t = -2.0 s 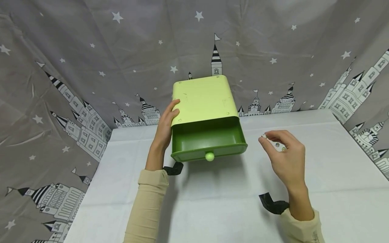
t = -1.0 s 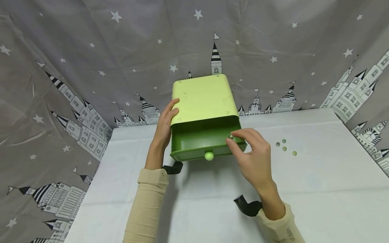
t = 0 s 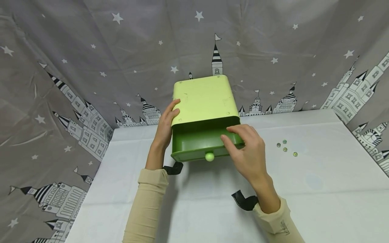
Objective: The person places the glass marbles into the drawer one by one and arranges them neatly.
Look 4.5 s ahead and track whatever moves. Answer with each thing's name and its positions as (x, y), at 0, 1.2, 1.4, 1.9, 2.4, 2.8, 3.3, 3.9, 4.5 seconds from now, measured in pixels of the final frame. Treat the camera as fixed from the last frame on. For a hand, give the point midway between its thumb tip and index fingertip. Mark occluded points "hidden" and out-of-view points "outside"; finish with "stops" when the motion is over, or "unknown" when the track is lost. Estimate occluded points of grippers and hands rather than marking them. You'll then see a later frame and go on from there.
right hand: (217, 134) (224, 139) (226, 139) (236, 134) (253, 129) (261, 128) (285, 127) (286, 132) (288, 142)

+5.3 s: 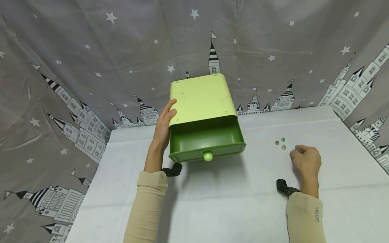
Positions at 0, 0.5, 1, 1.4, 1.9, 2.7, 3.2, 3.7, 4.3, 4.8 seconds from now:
yellow-green glass marble: (294, 151) (294, 150) (293, 150) (293, 150) (293, 149) (285, 138) (287, 133) (287, 132) (269, 130) (243, 135)
right hand: (288, 150) (287, 151) (287, 151) (287, 151) (286, 149) (277, 138) (279, 133) (278, 131) (261, 130) (235, 135)

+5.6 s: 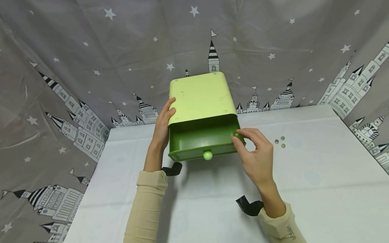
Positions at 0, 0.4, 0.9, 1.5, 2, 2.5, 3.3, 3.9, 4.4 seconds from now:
right hand: (226, 136) (227, 136) (227, 136) (255, 125) (274, 122) (275, 124) (276, 135) (277, 142) (276, 144)

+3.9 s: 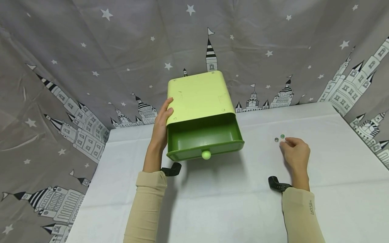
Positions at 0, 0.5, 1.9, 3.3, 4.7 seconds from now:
light green glass marble: (283, 142) (283, 142) (283, 142) (280, 140) (281, 127)
right hand: (276, 141) (276, 142) (275, 143) (272, 140) (274, 126)

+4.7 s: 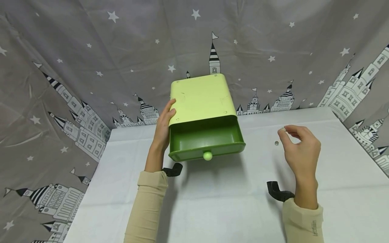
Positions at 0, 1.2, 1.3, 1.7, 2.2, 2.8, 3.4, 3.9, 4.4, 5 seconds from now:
light green glass marble: (283, 130) (233, 136) (233, 136) hidden hidden hidden hidden hidden hidden hidden
right hand: (275, 129) (225, 137) (225, 137) (223, 136) (223, 138) (228, 136) (240, 131) (249, 128) (257, 126) (267, 127)

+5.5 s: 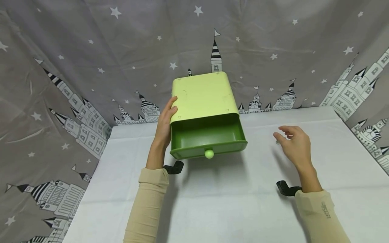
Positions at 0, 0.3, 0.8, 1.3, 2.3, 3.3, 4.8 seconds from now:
dark glass marble: (278, 142) (278, 142) (278, 142) (278, 142) (278, 142) (277, 142) (275, 134)
right hand: (270, 131) (271, 135) (270, 138) (271, 141) (270, 143) (270, 143) (267, 135)

